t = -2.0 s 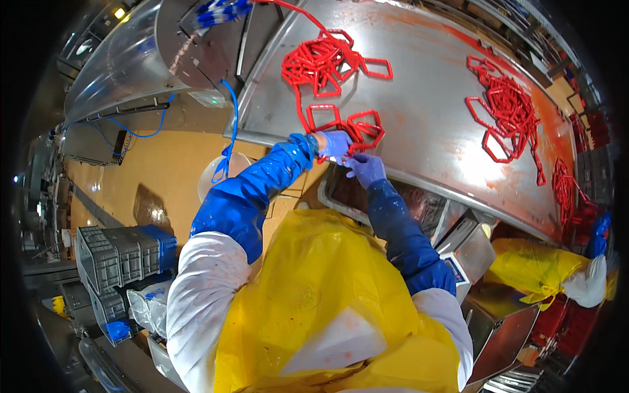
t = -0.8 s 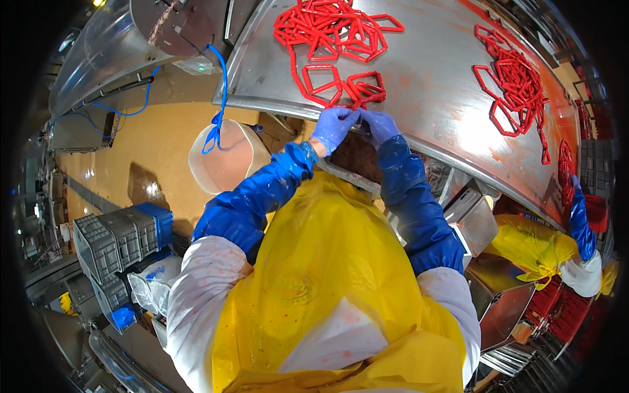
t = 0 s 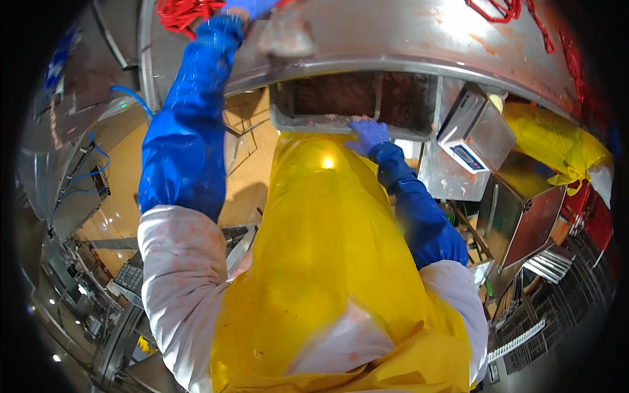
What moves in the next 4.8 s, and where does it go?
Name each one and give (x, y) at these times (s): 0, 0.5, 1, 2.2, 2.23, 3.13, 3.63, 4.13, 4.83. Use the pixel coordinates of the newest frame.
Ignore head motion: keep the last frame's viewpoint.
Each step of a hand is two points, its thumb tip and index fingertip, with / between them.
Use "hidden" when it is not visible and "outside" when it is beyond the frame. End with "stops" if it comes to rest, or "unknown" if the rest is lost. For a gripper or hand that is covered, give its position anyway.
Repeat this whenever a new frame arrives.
long chain of red sausage links: (192, 12) (203, 6) (203, 6) (203, 6) (203, 6) (203, 6) outside outside outside
left hand: outside (291, 54)/(286, 38) (197, 160)/(201, 164) (135, 91)/(136, 92) (135, 87)/(136, 88) (208, 143)/(221, 155) (89, 107)/(130, 57) (174, 7)/outside (138, 128)/(148, 124)
right hand: (348, 141)/(353, 124) (373, 108)/(376, 106) (388, 106)/(390, 103) (360, 161)/(362, 154) (360, 161)/(362, 154) (302, 125)/(312, 133) (229, 119)/(226, 102) (149, 137)/(129, 132) (355, 108)/(354, 105)

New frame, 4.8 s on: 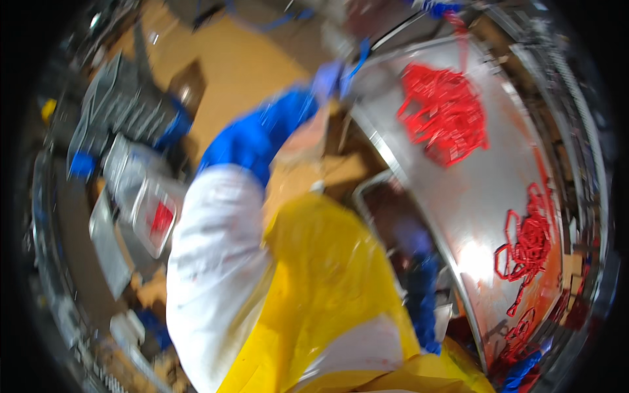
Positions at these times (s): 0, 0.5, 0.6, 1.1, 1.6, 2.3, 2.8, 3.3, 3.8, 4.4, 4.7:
left hand: (345, 81)/(352, 91) (250, 32)/(255, 22) (294, 27)/(305, 27) (313, 162)/(304, 153) (362, 170)/(366, 175) (341, 180)/(341, 182) (440, 38)/(447, 15) (429, 100)/(435, 82) (451, 116)/(445, 111) (445, 191)/(456, 188) (428, 209)/(430, 210)
right hand: (400, 234)/(400, 232) (378, 198)/(377, 184) (384, 204)/(385, 191) (440, 211)/(441, 215) (406, 181)/(404, 178) (441, 213)/(442, 217) (439, 212)/(439, 217) (438, 212)/(439, 217) (441, 211)/(444, 212) (443, 192)/(441, 190) (436, 213)/(432, 211)

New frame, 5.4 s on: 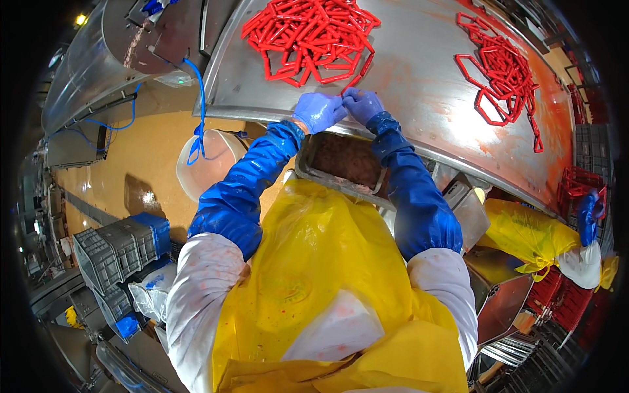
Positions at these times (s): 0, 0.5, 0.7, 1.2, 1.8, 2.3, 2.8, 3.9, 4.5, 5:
long chain of red sausage links: (311, 34) (312, 45) (313, 48) (310, 54) (321, 57) (317, 50) (312, 45) (311, 45) (306, 44) (317, 45)
short loop of red sausage links: hidden hidden hidden hidden hidden hidden hidden (412, 177) (416, 130) (421, 132)
left hand: (344, 110)/(335, 108) (350, 178)/(352, 172) (345, 199)/(353, 195) (328, 169)/(329, 164) (249, 170)/(254, 180) (217, 214)/(221, 221) (218, 225)/(220, 230) (357, 78)/(363, 83) (321, 49)/(327, 48) (344, 81)/(351, 85)
right hand: (346, 99)/(346, 98) (356, 136)/(350, 143) (351, 151)/(342, 154) (364, 163)/(365, 159) (304, 141)/(295, 146) (320, 134)/(315, 138) (329, 94)/(324, 99) (454, 200)/(450, 180) (509, 182)/(503, 173) (350, 95)/(353, 93)

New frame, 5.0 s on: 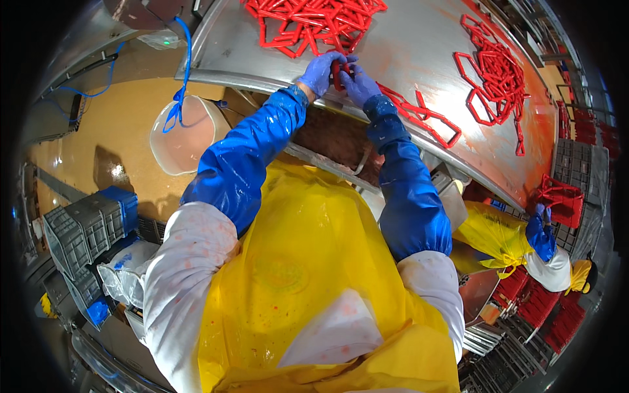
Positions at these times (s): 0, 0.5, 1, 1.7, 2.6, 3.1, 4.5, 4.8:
left hand: (341, 56)/(348, 61) (343, 62)/(347, 73) (355, 82)/(353, 87) (349, 74)/(355, 82) (351, 76)/(357, 79) (353, 72)/(359, 67) (352, 85)/(354, 80) (328, 108)/(327, 101)
right hand: (344, 72)/(346, 70) (345, 70)/(346, 82) (362, 67)/(353, 67) (359, 82)/(348, 79) (351, 84)/(353, 81) (357, 81)/(366, 86) (353, 83)/(353, 88) (341, 112)/(342, 114)

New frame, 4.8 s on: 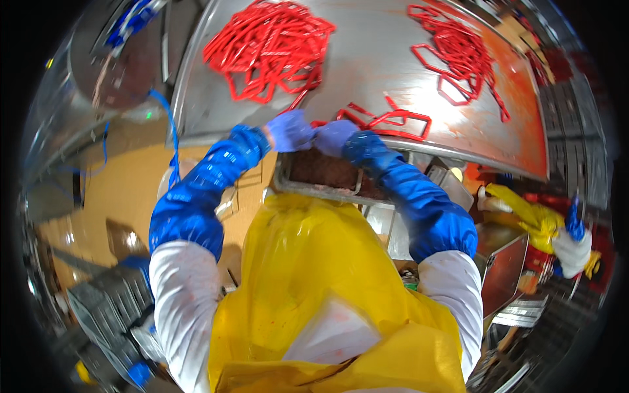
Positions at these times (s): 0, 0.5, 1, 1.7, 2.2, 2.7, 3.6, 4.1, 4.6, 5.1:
short loop of red sausage links: (378, 126) (399, 124) (388, 128) (367, 128) (346, 110) (443, 137) (457, 204) (449, 198) (459, 199) (459, 199)
scrap of red sausage casing: (378, 111) (378, 111) (378, 111) (378, 111) (378, 111) (378, 111) (378, 111) (378, 111) (353, 138) (210, 214)
left hand: (308, 142)/(305, 135) (324, 138)/(332, 119) (330, 138)/(333, 134) (303, 150)/(302, 145) (344, 61)/(343, 50) (352, 172)/(351, 162) (431, 194)/(430, 193) (425, 171)/(426, 157) (344, 148)/(347, 144) (226, 214)/(223, 216)
right hand: (320, 142)/(323, 143) (341, 96)/(334, 99) (331, 132)/(333, 124) (309, 155)/(311, 152) (339, 76)/(329, 67) (586, 96)/(578, 101) (474, 210)/(473, 211) (469, 211)/(467, 215) (357, 153)/(357, 138) (330, 155)/(327, 151)

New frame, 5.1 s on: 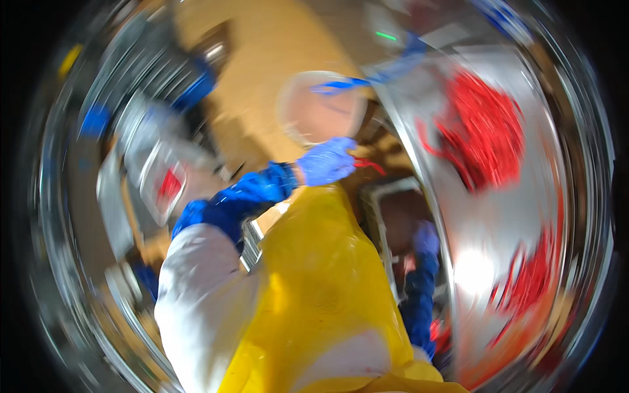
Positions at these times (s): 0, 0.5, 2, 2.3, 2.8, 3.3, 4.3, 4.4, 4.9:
long chain of red sausage links: (480, 133) (488, 134) (497, 141) (494, 140) (495, 154) (495, 171) (505, 175) (503, 169) (501, 160)
scrap of red sausage casing: (368, 164) (169, 152) hidden hidden hidden hidden hidden hidden hidden
left hand: (353, 168)/(348, 164) (186, 168)/(177, 170) (446, 213)/(451, 210) (445, 232)/(443, 228) (453, 226)/(442, 228) (461, 223)/(460, 221) (456, 214)/(456, 207) (453, 205)/(446, 201) (440, 206)/(438, 208)
right hand: (420, 226)/(422, 221) (449, 148)/(452, 149) (495, 243)/(491, 245) (480, 235)/(472, 231) (442, 234)/(441, 231) (449, 223)/(457, 219) (445, 226)/(441, 224) (445, 219)/(437, 219) (432, 203)/(430, 202)

